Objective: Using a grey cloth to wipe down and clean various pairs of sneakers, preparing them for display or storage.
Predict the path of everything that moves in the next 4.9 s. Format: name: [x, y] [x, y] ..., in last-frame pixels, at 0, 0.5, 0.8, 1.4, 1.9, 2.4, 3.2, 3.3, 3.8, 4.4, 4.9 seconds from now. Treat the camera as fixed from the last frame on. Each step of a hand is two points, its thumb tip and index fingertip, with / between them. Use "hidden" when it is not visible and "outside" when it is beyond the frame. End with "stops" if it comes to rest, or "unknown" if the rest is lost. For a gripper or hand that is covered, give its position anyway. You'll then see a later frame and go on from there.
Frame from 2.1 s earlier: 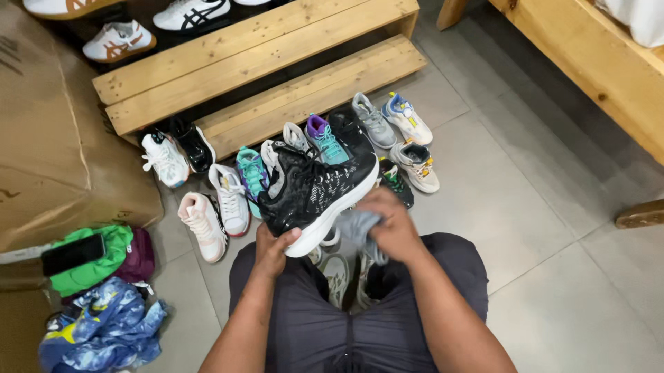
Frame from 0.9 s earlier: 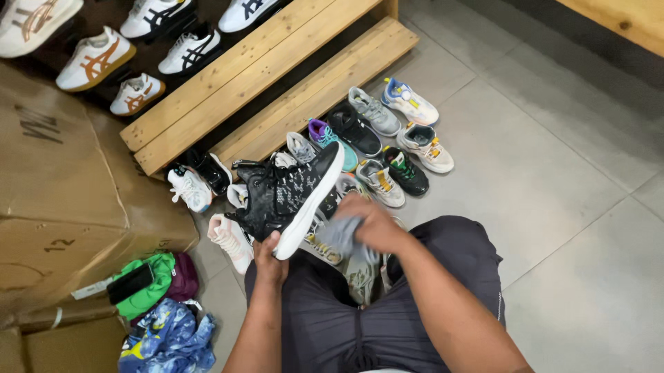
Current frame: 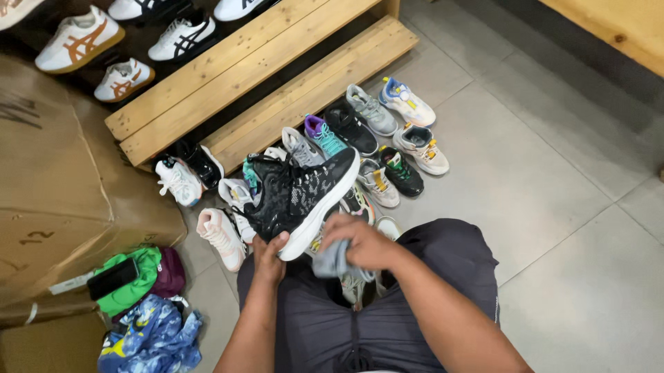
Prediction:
grey cloth: [334, 260] [350, 212] [382, 179] [372, 175] [368, 163] [380, 152] [325, 224] [306, 262] [326, 212] [310, 238] [310, 229]
left hand: [287, 236]/[283, 220] [282, 244]/[277, 222] [291, 246]/[293, 227] [288, 245]/[293, 229] [292, 243]/[296, 226] [296, 239]/[302, 223] [305, 234]/[308, 223] [304, 235]/[305, 220] [297, 234]/[302, 220] [297, 233]/[296, 219] [293, 232]/[298, 224]
right hand: [353, 258]/[323, 254] [366, 215]/[353, 205] [399, 181]/[375, 171] [389, 174]/[369, 172] [386, 158]/[363, 161] [394, 154]/[380, 148] [339, 230]/[323, 228] [318, 260]/[304, 265] [345, 217]/[328, 211] [324, 243]/[304, 243] [325, 243]/[305, 231]

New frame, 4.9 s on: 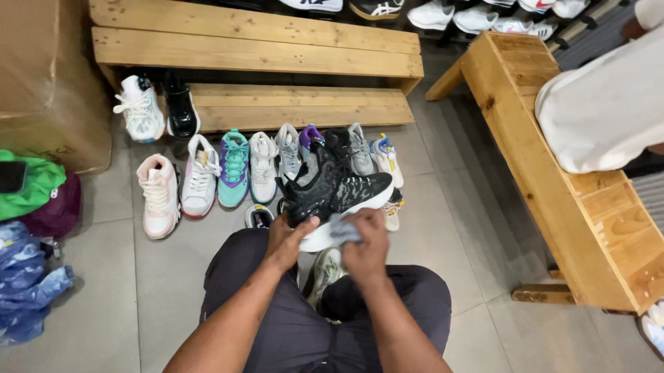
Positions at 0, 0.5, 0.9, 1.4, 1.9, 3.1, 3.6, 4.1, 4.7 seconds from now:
black high-top sneaker with white sole: [336, 193] [332, 197] [332, 200] [324, 194] [329, 202] [325, 205] [337, 201] [347, 203] [335, 206]
grey cloth: [344, 229] [349, 232] [373, 228] [398, 237] [352, 239] [351, 250] [334, 266] [338, 269] [321, 273]
left hand: [320, 224]/[315, 219] [323, 225]/[310, 217] [320, 231]/[308, 217] [298, 230]/[298, 204] [322, 223]/[310, 213] [331, 231]/[310, 218] [313, 248]/[316, 210] [317, 258]/[324, 220] [330, 234]/[316, 205]
right hand: [352, 248]/[342, 229] [357, 241]/[347, 229] [384, 241]/[377, 224] [411, 223]/[399, 217] [370, 250]/[349, 232] [360, 260]/[350, 245] [345, 275]/[340, 253] [347, 271]/[340, 257] [328, 278]/[319, 270]

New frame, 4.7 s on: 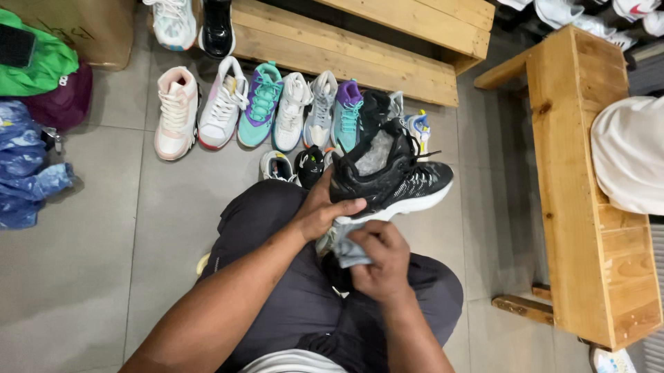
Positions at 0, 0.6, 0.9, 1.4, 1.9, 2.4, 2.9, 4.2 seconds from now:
grey cloth: [351, 247] [351, 243] [452, 213] [405, 215] [437, 246] [325, 295] [433, 257] [493, 249]
left hand: [374, 209]/[362, 173] [368, 201]/[353, 172] [356, 191]/[353, 166] [358, 198]/[355, 172] [335, 187]/[341, 167] [354, 194]/[351, 167] [350, 197]/[351, 164] [361, 201]/[359, 168]
right hand: [357, 254]/[350, 243] [358, 254]/[353, 243] [460, 218]/[463, 213] [405, 227]/[406, 212] [444, 251]/[444, 240] [334, 296]/[320, 295] [436, 275]/[444, 240] [511, 289]/[518, 250]

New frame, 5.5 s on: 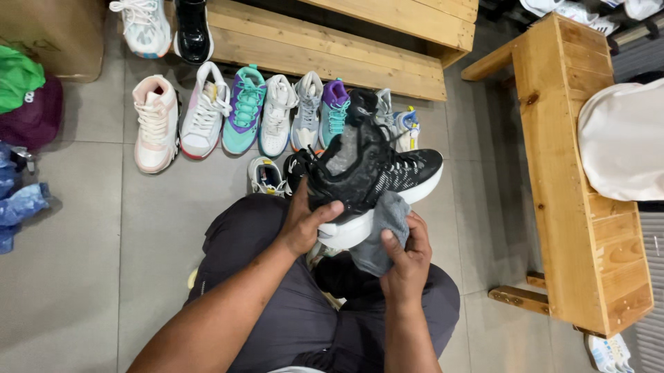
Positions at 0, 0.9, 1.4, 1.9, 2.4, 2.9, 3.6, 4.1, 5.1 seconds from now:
black high-top sneaker with white sole: [367, 176] [372, 185] [368, 182] [375, 185] [367, 185] [371, 186] [389, 212] [391, 234] [389, 211]
grey cloth: [382, 232] [405, 239] [373, 264] [370, 243] [336, 286] [418, 263] [391, 263] hidden hidden
left hand: [342, 211]/[332, 175] [357, 215]/[343, 175] [354, 211]/[342, 181] [359, 213]/[347, 185] [361, 207]/[340, 181] [341, 201]/[339, 176] [310, 210]/[337, 204] [319, 223]/[344, 220] [336, 222]/[356, 201]
right hand: [388, 235]/[401, 228] [407, 240]/[418, 233] [383, 288]/[379, 265] [380, 278]/[362, 242] [349, 303]/[331, 293] [421, 261]/[444, 234] [469, 243]/[480, 234] [465, 234]/[476, 234] [404, 250]/[410, 242]

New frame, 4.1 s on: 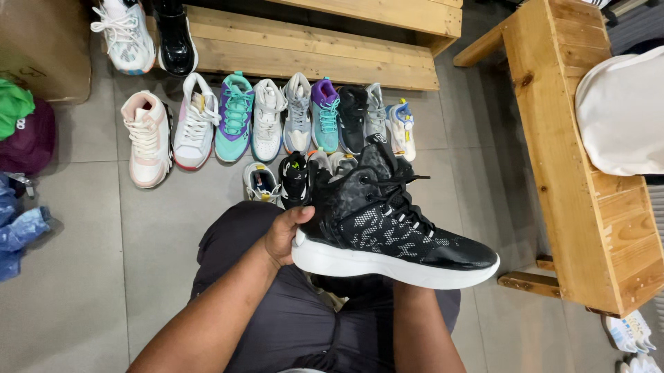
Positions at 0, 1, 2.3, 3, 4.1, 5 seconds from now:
black high-top sneaker with white sole: [382, 230] [373, 208] [369, 200] [355, 189] [362, 197] [330, 196]
left hand: [309, 225]/[334, 219] [321, 224]/[339, 200] [327, 219]/[338, 192] [309, 210]/[318, 182] [313, 219]/[328, 196] [292, 216]/[294, 177]
right hand: [455, 224]/[466, 223] [389, 246]/[393, 239] [386, 262]/[389, 264] [423, 281]/[416, 286] [459, 244]/[457, 242] [479, 253]/[475, 265]

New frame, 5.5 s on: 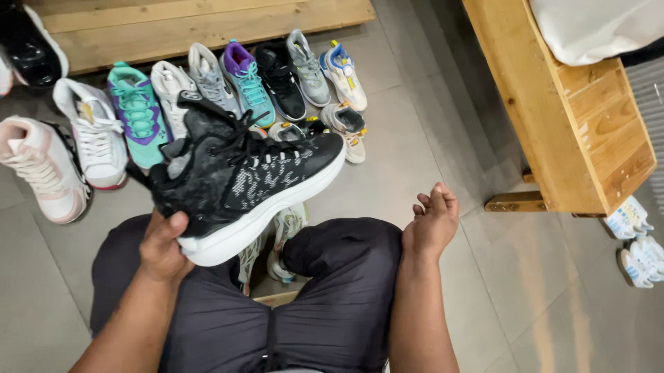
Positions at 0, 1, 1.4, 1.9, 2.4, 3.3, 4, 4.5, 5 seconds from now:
black high-top sneaker with white sole: [239, 181] [242, 174] [238, 179] [234, 180] [235, 179] [231, 176] [237, 178] [290, 203] [287, 249]
left hand: [181, 223]/[195, 175] [187, 219]/[203, 185] [180, 218]/[199, 181] [180, 219]/[198, 181] [180, 218]/[198, 184] [178, 218]/[187, 169] [181, 219]/[190, 168] [201, 220]/[233, 200] [222, 252]/[259, 222]
right hand: [436, 198]/[440, 195] [438, 184]/[438, 181] [433, 184]/[439, 179] [434, 185]/[441, 188] [467, 195]/[432, 193] [474, 196]/[456, 199] [534, 233]/[496, 221] [388, 178]/[367, 169] [372, 170]/[336, 172]

